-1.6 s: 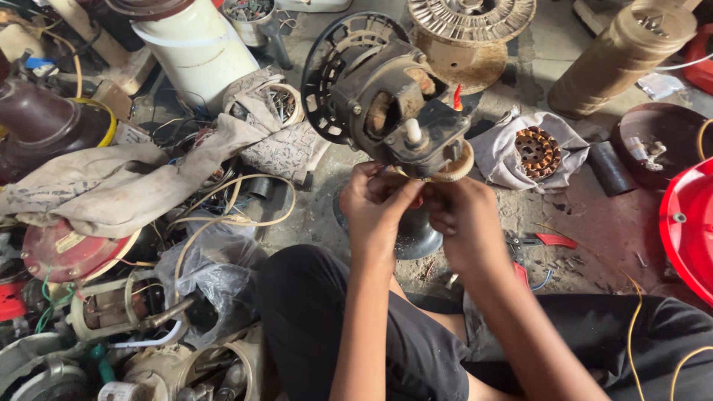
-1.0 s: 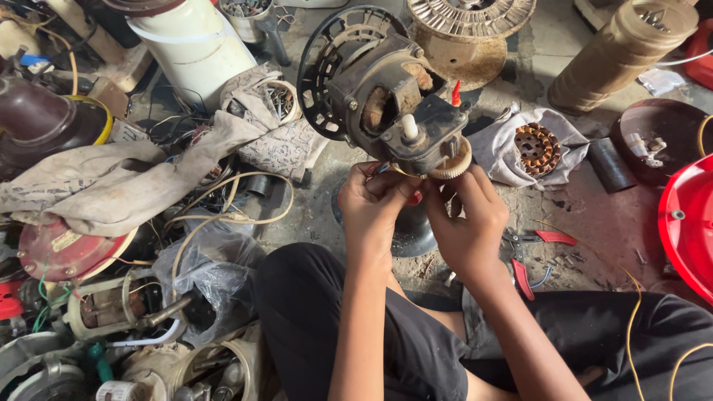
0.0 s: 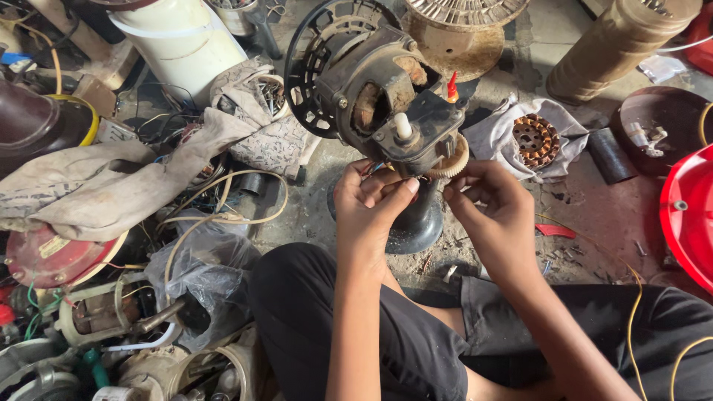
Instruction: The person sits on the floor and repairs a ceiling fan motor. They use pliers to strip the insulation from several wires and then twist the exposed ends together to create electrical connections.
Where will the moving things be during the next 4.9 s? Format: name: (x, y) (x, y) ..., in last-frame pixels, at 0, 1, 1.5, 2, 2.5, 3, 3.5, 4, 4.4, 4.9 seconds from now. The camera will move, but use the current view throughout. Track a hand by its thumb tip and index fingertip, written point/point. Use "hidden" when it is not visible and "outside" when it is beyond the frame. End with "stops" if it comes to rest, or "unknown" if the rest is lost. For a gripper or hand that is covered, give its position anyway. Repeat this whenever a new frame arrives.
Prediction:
left hand: (413, 183)/(389, 161) (410, 171)/(381, 153) (403, 169)/(389, 156) (394, 176)/(377, 169) (396, 184)/(378, 162) (390, 174)/(374, 163) stops
right hand: (447, 191)/(453, 174) (440, 155)/(428, 159) (443, 182)/(458, 163) (404, 190)/(415, 187) (407, 191)/(400, 198) (402, 202)/(394, 209) (401, 192)/(406, 187) (424, 213)/(406, 221) (408, 200)/(408, 188) (406, 192)/(410, 184)

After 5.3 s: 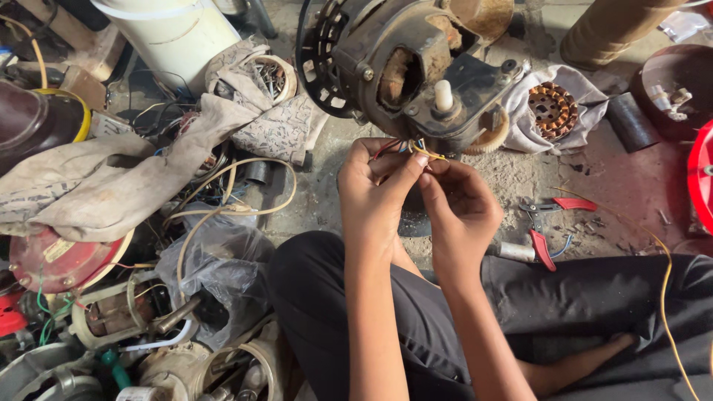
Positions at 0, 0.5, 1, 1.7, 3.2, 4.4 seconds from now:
left hand: (418, 155)/(399, 148) (381, 172)/(365, 153) (369, 159)/(359, 159) (400, 162)/(396, 155) (412, 167)/(410, 162) (412, 168)/(410, 165)
right hand: (427, 177)/(435, 164) (433, 198)/(448, 186) (438, 167)/(441, 160) (442, 170)/(445, 165) (427, 189)/(433, 166) (424, 194)/(433, 172)

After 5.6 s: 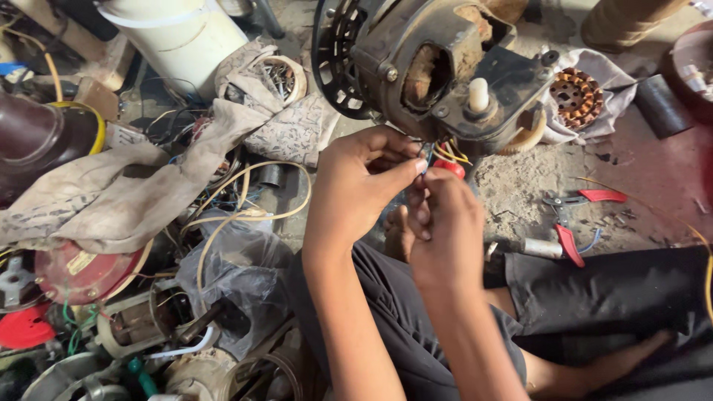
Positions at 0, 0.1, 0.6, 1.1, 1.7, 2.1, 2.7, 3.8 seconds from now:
bunch of thin colored motor wires: (439, 153) (440, 151) (434, 148) (436, 149) (434, 150) (436, 148) (439, 151) (429, 142)
left hand: (418, 162)/(415, 154) (419, 160)/(417, 155) (413, 161)/(410, 153) (412, 164)/(410, 159) (403, 147)/(403, 138) (404, 158)/(403, 150) (376, 148)/(385, 137) (404, 150)/(406, 138)
right hand: (431, 178)/(428, 176) (426, 178)/(419, 177) (422, 176)/(431, 173) (432, 184)/(436, 190) (455, 172)/(444, 171) (433, 171)/(434, 162) (474, 195)/(470, 189) (444, 140)/(455, 141)

